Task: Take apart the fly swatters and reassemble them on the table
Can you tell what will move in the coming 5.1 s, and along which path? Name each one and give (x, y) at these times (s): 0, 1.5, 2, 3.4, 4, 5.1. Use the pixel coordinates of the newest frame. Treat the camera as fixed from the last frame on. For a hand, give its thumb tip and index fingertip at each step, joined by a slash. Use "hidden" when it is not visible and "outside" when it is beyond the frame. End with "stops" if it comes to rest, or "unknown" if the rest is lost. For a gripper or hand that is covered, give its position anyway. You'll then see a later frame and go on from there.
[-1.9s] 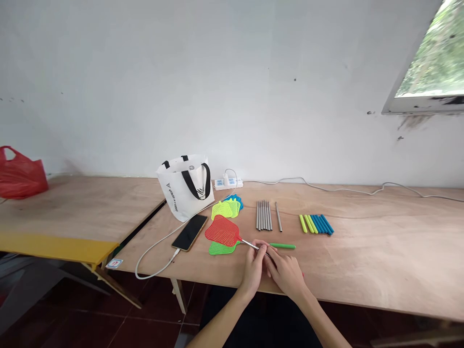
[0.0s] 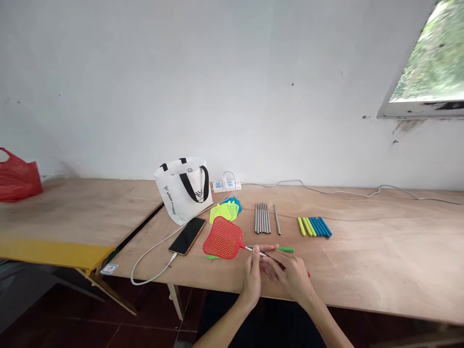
green fly swatter: (248, 247) (251, 242) (255, 242) stops
left hand: (260, 247)/(274, 248) (240, 254)/(244, 247) (256, 246)/(252, 255) (262, 256)/(256, 269) stops
right hand: (268, 256)/(264, 265) (276, 250)/(272, 250) (281, 248)/(280, 248) (273, 255)/(275, 262) stops

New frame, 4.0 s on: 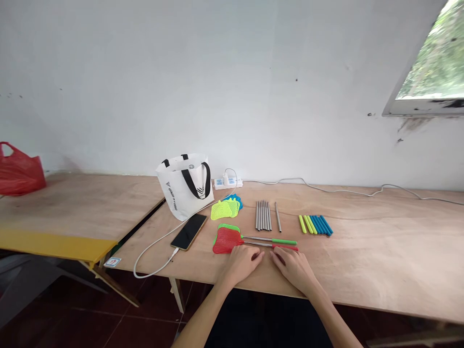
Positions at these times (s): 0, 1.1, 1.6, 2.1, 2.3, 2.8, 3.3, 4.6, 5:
red fly swatter: (252, 243) (252, 243) (252, 243) (251, 246) (254, 243) (352, 226) (356, 237) stops
green fly swatter: (255, 238) (255, 238) (255, 238) (254, 241) (257, 236) (359, 227) (364, 238) stops
bunch of blue handle grips: (320, 225) (320, 225) (320, 225) (320, 225) (320, 225) (320, 225) (320, 225) (296, 215) (291, 216)
yellow handle grip: (307, 224) (307, 224) (307, 224) (307, 224) (307, 224) (307, 224) (307, 224) (283, 217) (279, 217)
yellow handle grip: (302, 224) (302, 224) (302, 224) (302, 224) (302, 224) (302, 224) (302, 224) (279, 216) (275, 217)
yellow handle grip: (311, 224) (311, 224) (311, 224) (311, 224) (311, 224) (311, 224) (311, 224) (286, 216) (281, 216)
right hand: (273, 252)/(275, 259) (273, 251)/(274, 258) (274, 251)/(275, 256) (274, 251)/(272, 253) (280, 248)/(276, 248) (363, 242)/(363, 246) (338, 242)/(338, 237) (280, 221)/(284, 211) (283, 220)/(282, 214)

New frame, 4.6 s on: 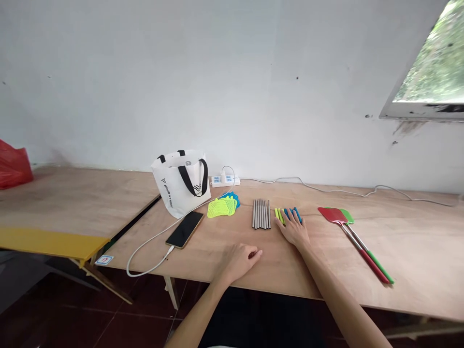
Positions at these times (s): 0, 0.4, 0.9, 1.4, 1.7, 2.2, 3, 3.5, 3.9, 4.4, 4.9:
yellow handle grip: (280, 216) (275, 216) (275, 216) (282, 240) (284, 240) (279, 246) (278, 245) (283, 242) (291, 241) (289, 239) (294, 241)
yellow handle grip: (276, 215) (272, 216) (272, 216) (279, 242) (281, 242) (276, 248) (276, 246) (281, 244) (288, 242) (288, 242) (293, 244)
telescopic metal rod: hidden hidden hidden hidden hidden (257, 214) (255, 217) (263, 256) (258, 241) (255, 243) (253, 250)
telescopic metal rod: hidden hidden hidden hidden hidden (254, 214) (252, 217) (261, 258) (257, 244) (255, 246) (253, 254)
yellow swatter head: (218, 208) (218, 208) (218, 208) (218, 208) (218, 208) (218, 208) (218, 208) (218, 208) (218, 208) (217, 209) (211, 229)
yellow swatter head: hidden hidden hidden hidden hidden hidden hidden hidden (226, 206) (225, 205) (221, 226)
left hand: (260, 252)/(253, 265) (260, 252)/(253, 265) (260, 252)/(251, 264) (259, 251)/(249, 262) (259, 250)/(250, 263) (250, 243)/(256, 240) (252, 240)/(256, 232) (259, 256)/(267, 259) (262, 246)/(260, 244) (234, 219)/(230, 210) (229, 235)/(225, 234)
right hand: (276, 220)/(281, 210) (279, 219)/(279, 213) (274, 223)/(269, 217) (280, 249)/(275, 242) (286, 246)/(280, 242) (278, 249)/(274, 245) (278, 248)/(273, 244) (285, 246)/(280, 241) (292, 244)/(288, 239) (290, 244)/(286, 237) (273, 252)/(267, 254)

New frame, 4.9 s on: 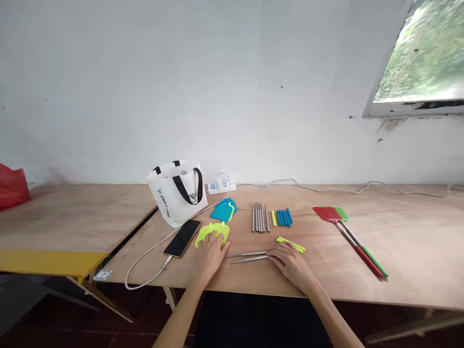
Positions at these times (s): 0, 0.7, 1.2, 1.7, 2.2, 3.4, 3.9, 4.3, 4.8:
yellow handle grip: (291, 243) (289, 242) (289, 239) (286, 242) (284, 244) (269, 245) (264, 235) (266, 242) (266, 244)
yellow handle grip: (290, 246) (287, 244) (288, 245) (291, 246) (286, 258) (274, 265) (280, 254) (282, 249) (282, 250)
telescopic metal rod: (252, 254) (261, 252) (258, 253) (254, 246) (253, 246) (248, 248) (246, 243) (248, 245) (248, 246)
telescopic metal rod: (252, 259) (261, 255) (258, 256) (253, 248) (252, 249) hidden (252, 246) (253, 251) (253, 252)
left hand: (227, 241)/(224, 240) (241, 243)/(243, 242) (255, 258)/(254, 258) (251, 249)/(253, 249) (250, 248)/(253, 249) (246, 249)/(250, 251) (246, 250)/(255, 246) (251, 251)/(251, 252) (252, 251)/(252, 252)
right hand: (271, 255)/(266, 257) (286, 243)/(284, 241) (287, 245)/(288, 244) (286, 245)/(284, 244) (286, 246)/(283, 246) (269, 266)/(276, 264) (276, 255)/(276, 256) (279, 250)/(278, 251) (280, 251)/(277, 251)

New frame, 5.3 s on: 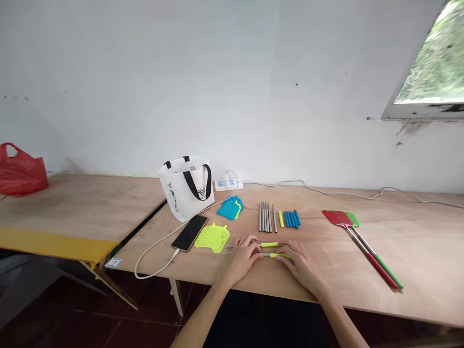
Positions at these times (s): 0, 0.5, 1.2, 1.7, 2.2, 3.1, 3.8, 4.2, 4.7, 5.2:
yellow handle grip: (272, 245) (272, 244) (278, 241) (282, 242) stops
yellow swatter head: (209, 237) (209, 237) (209, 237) (209, 237) (209, 237) (209, 237) (209, 237) (209, 237) (213, 234) (221, 239)
yellow swatter head: (220, 237) (220, 237) (220, 237) (220, 237) (220, 237) (220, 237) (220, 237) (220, 237) (222, 235) (225, 246)
left hand: (262, 254)/(261, 254) (263, 255)/(261, 252) (245, 246)/(253, 244) (244, 246)/(251, 239) (259, 255)/(253, 264) (259, 254)/(255, 264) (260, 253)/(254, 263) (255, 246)/(249, 258) (225, 245)/(222, 239) (226, 246)/(221, 230)
right hand: (279, 255)/(276, 256) (274, 255)/(269, 252) (284, 252)/(275, 245) (282, 251)/(274, 245) (283, 250)/(278, 244) (277, 254)/(281, 263) (277, 253)/(281, 263) (278, 253)/(281, 262) (277, 253)/(272, 248) (270, 258)/(264, 256)

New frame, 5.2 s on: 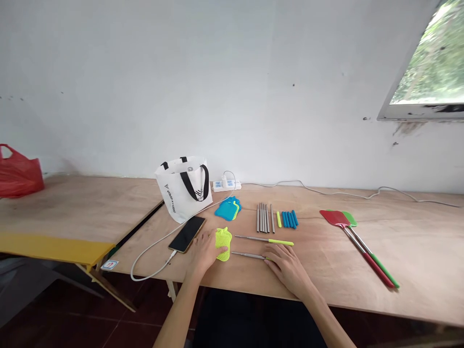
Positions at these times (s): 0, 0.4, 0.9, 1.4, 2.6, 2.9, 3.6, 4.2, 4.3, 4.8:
yellow handle grip: (277, 255) (278, 257) (279, 258) hidden (304, 256) (304, 256) (304, 258) (320, 267) (320, 267) (287, 243)
telescopic metal rod: (256, 239) (256, 239) (256, 241) (257, 253) (262, 246) stops
telescopic metal rod: (252, 255) (255, 254) (254, 253) (257, 252) (263, 244) (263, 244) (264, 246) (280, 258) (280, 257) (262, 240)
yellow swatter head: (219, 241) (220, 239) (220, 230) (221, 231) (228, 236) (228, 236) (230, 239) (246, 248) (246, 248) (226, 236)
left hand: (223, 248)/(218, 231) (221, 246)/(220, 227) (221, 231)/(219, 217) (230, 226)/(226, 224) (234, 225)/(231, 226) (233, 225)/(231, 226) (238, 232)/(235, 232) (253, 240)/(248, 243) (254, 241)/(250, 244) (229, 223)/(228, 226)
right hand: (268, 259)/(262, 257) (270, 255)/(266, 253) (269, 254)/(268, 242) (270, 257)/(268, 256) (277, 251)/(269, 238) (276, 251)/(269, 238) (275, 254)/(264, 243) (275, 255)/(266, 252) (276, 255)/(266, 253) (281, 246)/(275, 238)

